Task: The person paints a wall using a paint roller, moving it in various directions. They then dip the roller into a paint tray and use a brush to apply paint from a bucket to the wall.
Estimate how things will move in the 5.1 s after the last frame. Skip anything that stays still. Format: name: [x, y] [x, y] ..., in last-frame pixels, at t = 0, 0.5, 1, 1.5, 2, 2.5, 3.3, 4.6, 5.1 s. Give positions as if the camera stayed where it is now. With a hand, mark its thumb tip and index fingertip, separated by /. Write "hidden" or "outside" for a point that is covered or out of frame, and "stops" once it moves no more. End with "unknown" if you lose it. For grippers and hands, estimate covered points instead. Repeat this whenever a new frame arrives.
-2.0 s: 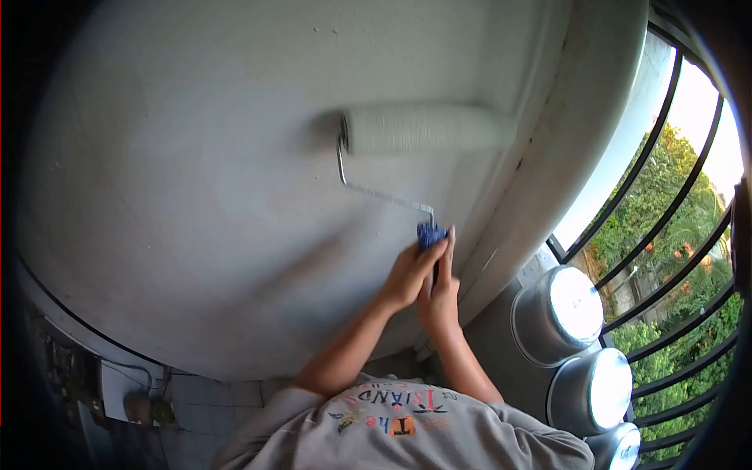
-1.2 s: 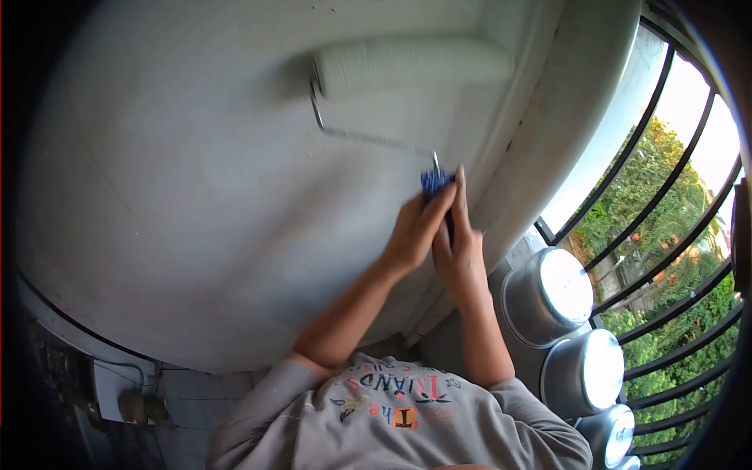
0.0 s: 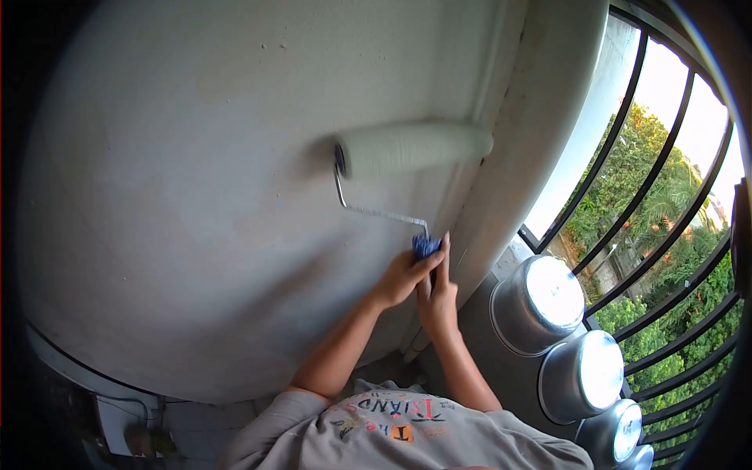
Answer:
paint roller with blue handle: [414, 149] [448, 45] [465, 71] [444, 134] [436, 178] [433, 90] [390, 273] [260, 286] [354, 250]
left hand: [437, 255]/[437, 265] [470, 169]/[461, 199] [473, 189]/[455, 218] [453, 241]/[448, 252] [451, 266]/[444, 274] [489, 139]/[478, 168] [418, 331]/[432, 339] [329, 299]/[333, 315] [414, 288]/[412, 304]
right hand: [422, 272]/[450, 236] [448, 195]/[482, 157] [445, 207]/[476, 176] [434, 256]/[464, 224] [439, 278]/[460, 246] [470, 171]/[500, 127] [416, 353]/[428, 324] [363, 356]/[362, 331] [428, 344]/[436, 328]

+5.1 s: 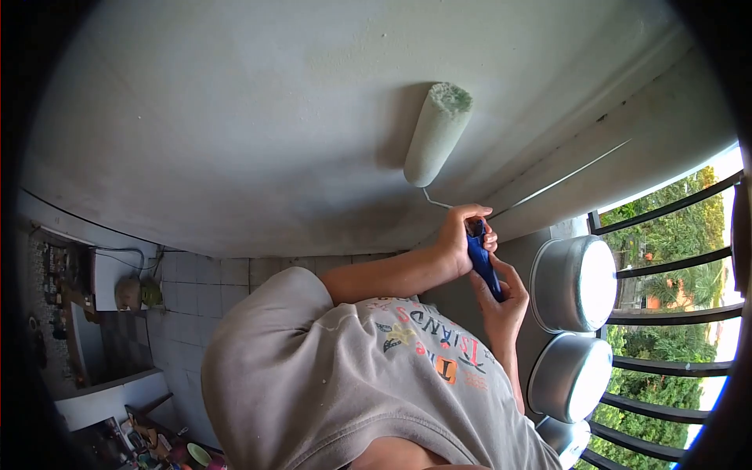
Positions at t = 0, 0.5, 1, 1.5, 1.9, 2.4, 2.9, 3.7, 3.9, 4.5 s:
paint roller with blue handle: [437, 136] [225, 145] [416, 140] [514, 151] [291, 143] [374, 128] [547, 142] [515, 140] [474, 135] [421, 129]
left hand: [487, 207]/[478, 223] [306, 163]/[307, 182] [475, 208]/[468, 220] [527, 229]/[518, 236] [374, 184]/[372, 197] [461, 186]/[457, 199] [564, 218]/[555, 229] [538, 222]/[532, 229] [508, 218]/[501, 226] [485, 207]/[478, 216]
right hand: [477, 276]/[490, 261] [337, 225]/[345, 203] [468, 268]/[479, 262] [501, 277]/[510, 279] [398, 241]/[414, 228] [472, 250]/[489, 245] [542, 270]/[550, 277] [521, 272]/[529, 278] [495, 274]/[506, 280] [485, 264]/[499, 265]

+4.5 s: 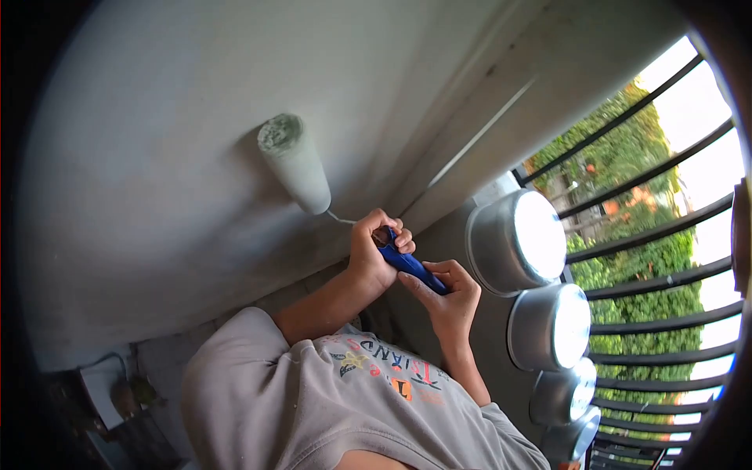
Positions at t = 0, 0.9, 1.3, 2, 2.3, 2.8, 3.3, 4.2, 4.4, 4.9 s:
paint roller with blue handle: [295, 164] [251, 187] [315, 161] [366, 125] [335, 114] [420, 97] [281, 144] [450, 121] [463, 120] [444, 119]
left hand: [388, 218]/[383, 229] [348, 224]/[342, 231] [395, 228]/[390, 238] [443, 227]/[434, 236] [426, 217]/[417, 225] [481, 188]/[474, 200] [390, 204]/[384, 216] [477, 190]/[467, 198] [487, 187]/[473, 193] [477, 196]/[467, 203]
right hand: [407, 276]/[423, 269] [374, 273]/[393, 264] [409, 294]/[426, 277] [441, 316]/[459, 278] [439, 307]/[452, 274] [487, 271]/[495, 249] [433, 275]/[435, 254] [453, 266]/[475, 246] [453, 262]/[480, 236] [448, 278]/[468, 248]

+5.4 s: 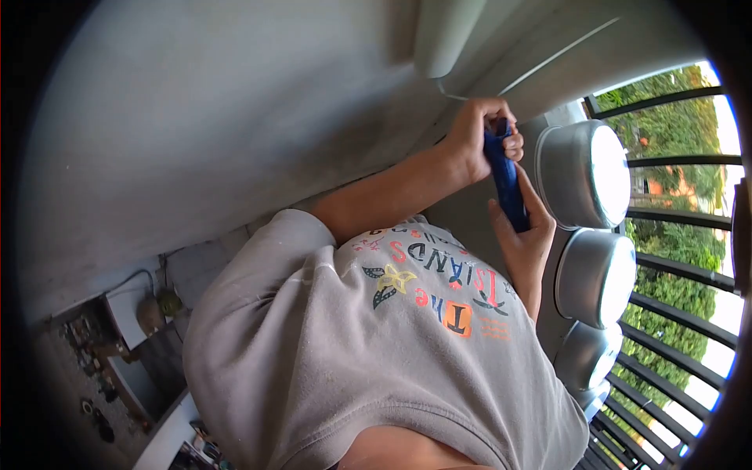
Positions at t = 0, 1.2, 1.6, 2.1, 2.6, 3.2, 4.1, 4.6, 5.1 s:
paint roller with blue handle: [447, 32] [460, 44] [323, 94] [207, 170] [431, 85] [350, 111] [260, 159] [381, 113] [399, 129]
left hand: [511, 114]/[506, 124] [497, 119]/[495, 131] [383, 143]/[386, 156] [265, 165]/[272, 169] [451, 144]/[452, 153] [382, 162]/[383, 170] [314, 158]/[319, 161] [427, 154]/[430, 161] [343, 226]/[338, 220]
right hand: [498, 203]/[518, 168] [492, 193]/[504, 176] [410, 211]/[415, 189] [317, 195]/[314, 180] [445, 202]/[456, 194] [393, 218]/[405, 202] [359, 186]/[363, 179] [449, 205]/[455, 193] [425, 214]/[437, 223]

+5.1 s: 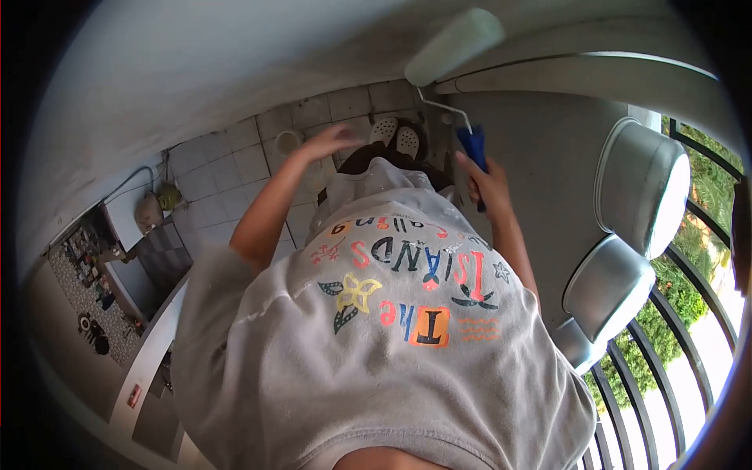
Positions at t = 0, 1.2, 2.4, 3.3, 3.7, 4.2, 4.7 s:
paint roller with blue handle: [454, 48] [356, 19] [282, 82] hidden hidden hidden hidden
left hand: [359, 143]/[354, 133] [302, 244]/[306, 242] [321, 246]/[325, 244] [359, 100]/[362, 103] unknown
right hand: [461, 157]/[471, 170] [453, 121]/[455, 113] [315, 69]/[323, 67] [535, 221]/[553, 199] unknown

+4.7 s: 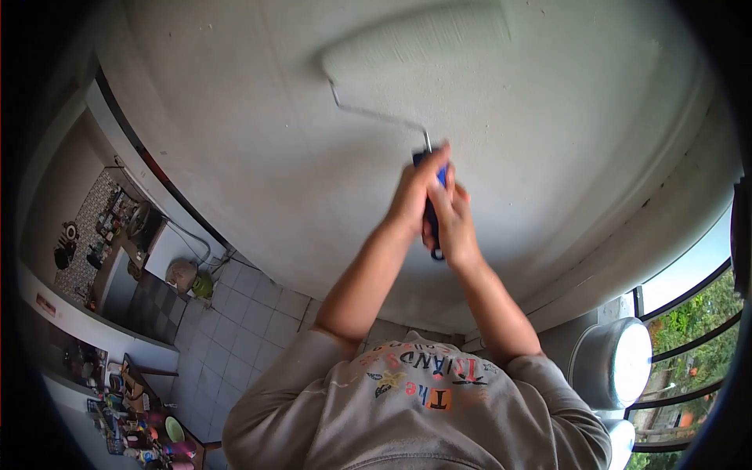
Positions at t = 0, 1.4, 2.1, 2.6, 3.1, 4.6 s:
paint roller with blue handle: [416, 42] [387, 27] outside [396, 105] [356, 37] hidden
left hand: [441, 149]/[444, 184] [424, 113]/[432, 150] [377, 8]/[388, 48] [419, 194]/[417, 223] [376, 135]/[371, 166] outside
right hand: [435, 183]/[428, 203] [419, 145]/[418, 166] [379, 55]/[376, 90] [407, 225]/[403, 249] [364, 172]/[354, 191] outside

